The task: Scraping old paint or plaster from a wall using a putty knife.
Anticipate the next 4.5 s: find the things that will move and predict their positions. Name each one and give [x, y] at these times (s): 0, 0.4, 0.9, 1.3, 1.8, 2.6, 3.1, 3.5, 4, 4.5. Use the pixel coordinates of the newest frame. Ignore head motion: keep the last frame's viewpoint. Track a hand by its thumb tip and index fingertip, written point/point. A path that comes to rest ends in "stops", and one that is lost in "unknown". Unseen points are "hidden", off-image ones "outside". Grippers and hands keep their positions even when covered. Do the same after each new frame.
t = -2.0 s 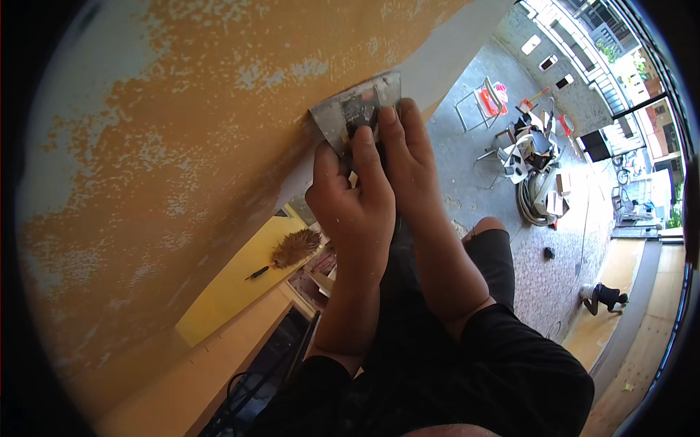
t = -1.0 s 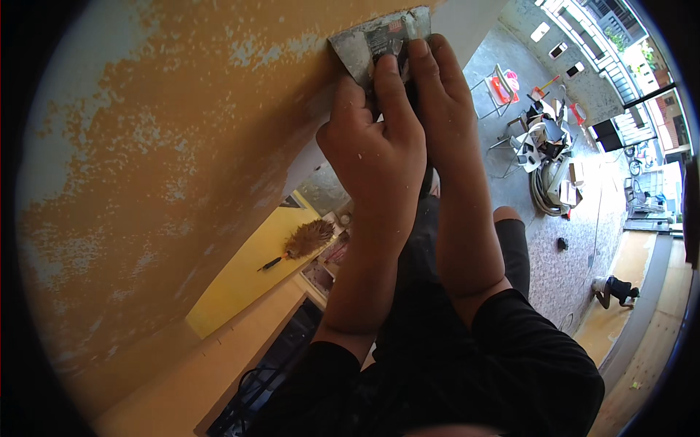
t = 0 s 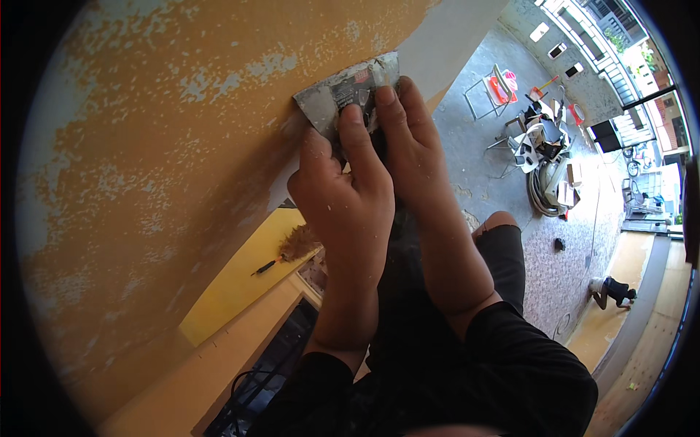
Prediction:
wide metal putty knife with black handle: [360, 109] [363, 109] [347, 130] [341, 99] [341, 134] [341, 133] [367, 95] [373, 105] [382, 96] [380, 103]
left hand: [356, 110]/[351, 113] [353, 109]/[351, 112] [333, 129]/[338, 127] [331, 94]/[327, 81] [329, 136]/[333, 124] [327, 130]/[332, 128] [360, 102]/[358, 94] [366, 106]/[364, 95] [374, 103]/[374, 112] [377, 95]/[375, 92]
right hand: [381, 88]/[369, 100] [380, 91]/[374, 98] [363, 110]/[369, 116] [359, 78]/[362, 88] [361, 111]/[370, 114] [356, 112]/[358, 114] [384, 81]/[377, 90] [389, 85]/[385, 95] [394, 86]/[394, 94] [396, 77]/[400, 90]

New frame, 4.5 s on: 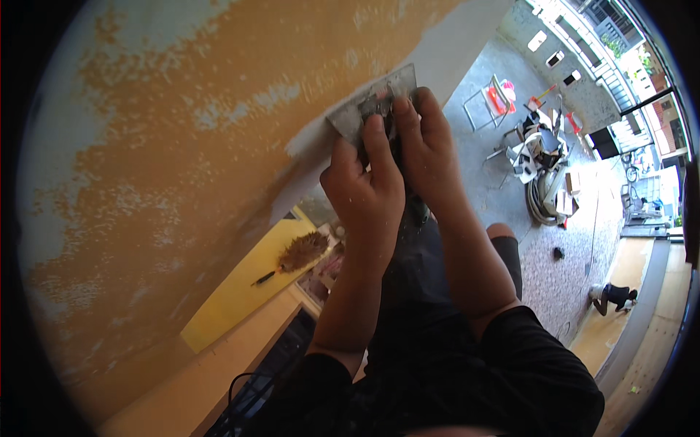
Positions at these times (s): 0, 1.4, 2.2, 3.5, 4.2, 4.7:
wide metal putty knife with black handle: [383, 118] [394, 113] [396, 166] [388, 113] [399, 111] [403, 112]
left hand: [380, 111]/[378, 107] [382, 105]/[382, 98] [389, 173]/[383, 160] [382, 124]/[390, 134] [391, 121]/[391, 122] [393, 121]/[395, 119]
right hand: [398, 93]/[402, 105] [405, 84]/[409, 97] [409, 149]/[405, 150] [399, 95]/[400, 101] [408, 89]/[416, 101] [407, 90]/[413, 99]

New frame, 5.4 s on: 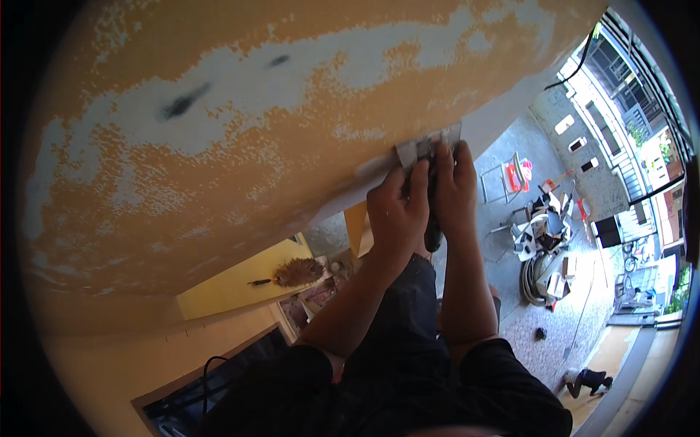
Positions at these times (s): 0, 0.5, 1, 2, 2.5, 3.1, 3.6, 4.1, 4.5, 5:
wide metal putty knife with black handle: [430, 162] [414, 189] [385, 238] [418, 171] [427, 164] [426, 161] [436, 158] [434, 158] [438, 153] [434, 171]
left hand: [417, 173]/[417, 167] [407, 193]/[408, 194] [372, 231]/[375, 237] [401, 172]/[410, 163] [419, 172]/[420, 166] [419, 168]/[420, 171] [426, 164]/[429, 162] [427, 163]/[431, 162] [429, 162]/[431, 155] [424, 174]/[427, 168]
right hand: [434, 148]/[436, 157] [423, 177]/[424, 179] [385, 256]/[389, 239] [427, 174]/[427, 173] [428, 166]/[433, 167] [427, 167]/[432, 165] [437, 162]/[441, 162] [438, 160]/[443, 161] [441, 162]/[446, 160] [436, 171]/[437, 171]

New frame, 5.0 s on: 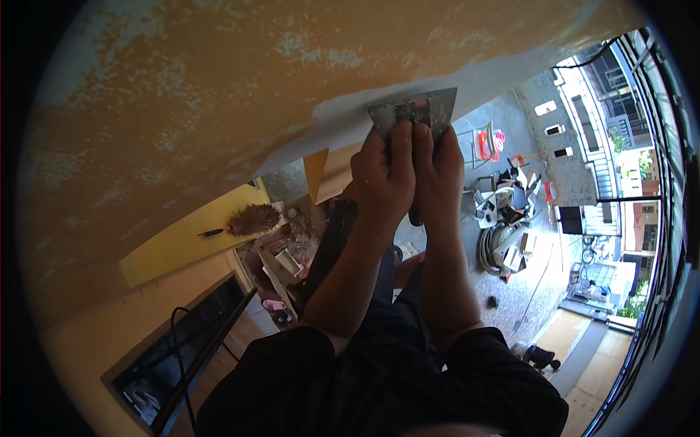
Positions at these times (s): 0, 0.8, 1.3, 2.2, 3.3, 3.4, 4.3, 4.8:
wide metal putty knife with black handle: [413, 126] [393, 120] [403, 115] [409, 103] [402, 120] [409, 110] [404, 172] [399, 121]
left hand: [401, 127]/[405, 122] [386, 113]/[387, 119] [396, 108]/[393, 118] [406, 99]/[400, 109] [401, 108]/[399, 107] [398, 105]/[395, 107] [395, 178]/[398, 173] [402, 118]/[409, 125]
right hand: [416, 126]/[415, 127] [397, 119]/[392, 124] [406, 114]/[398, 122] [416, 104]/[409, 117] [411, 114]/[406, 126] [409, 116]/[404, 128] [415, 169]/[406, 164] [411, 114]/[399, 119]

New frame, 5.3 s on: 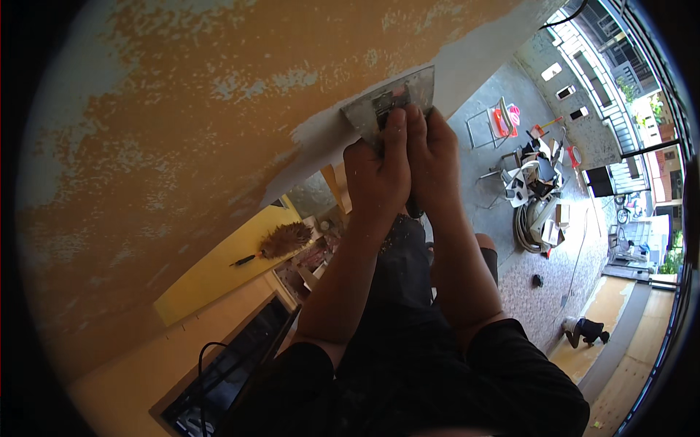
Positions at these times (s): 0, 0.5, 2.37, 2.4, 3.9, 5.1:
wide metal putty knife with black handle: [397, 115] [397, 113] [420, 162] [428, 162] [476, 207] [471, 204]
left hand: [400, 101]/[406, 104] [401, 107]/[405, 110] [405, 180]/[398, 170] [396, 187]/[389, 176] [374, 204]/[370, 191] [359, 264]/[352, 238]
right hand: [410, 99]/[400, 107] [409, 104]/[400, 110] [422, 144]/[419, 155] [431, 147]/[429, 158] [479, 197]/[475, 199] [473, 189]/[468, 195]

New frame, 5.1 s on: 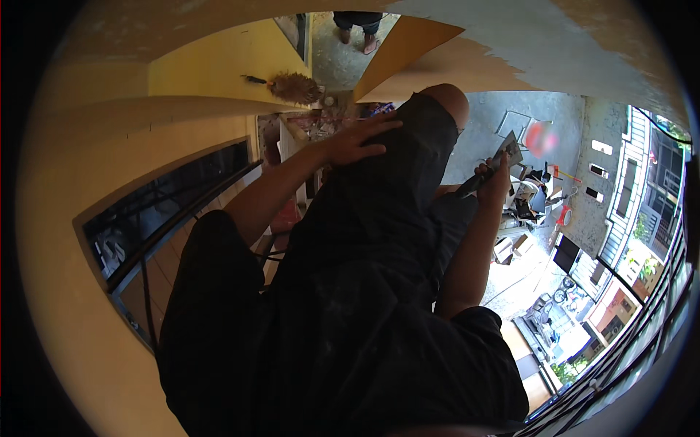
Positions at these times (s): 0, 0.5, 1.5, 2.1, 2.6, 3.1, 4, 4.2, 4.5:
wide metal putty knife with black handle: [495, 164] [494, 172] [534, 104] [545, 63] [548, 57] [542, 55] [558, 57] [520, 81] [510, 77]
left hand: [380, 140]/[386, 113] [402, 98]/[402, 90] [528, 63]/[528, 48] [548, 30]/[538, 48] [545, 28]/[533, 40] [542, 28]/[532, 41] [560, 33]/[545, 44] [523, 61]/[510, 69] [503, 72]/[498, 78]
right hand: [507, 154]/[498, 156] [505, 165]/[496, 166] [554, 104]/[536, 102] [566, 57]/[539, 63] [565, 55]/[538, 59] [559, 54]/[533, 59] [579, 58]/[552, 58] [541, 75]/[516, 73] [532, 76]/[508, 70]

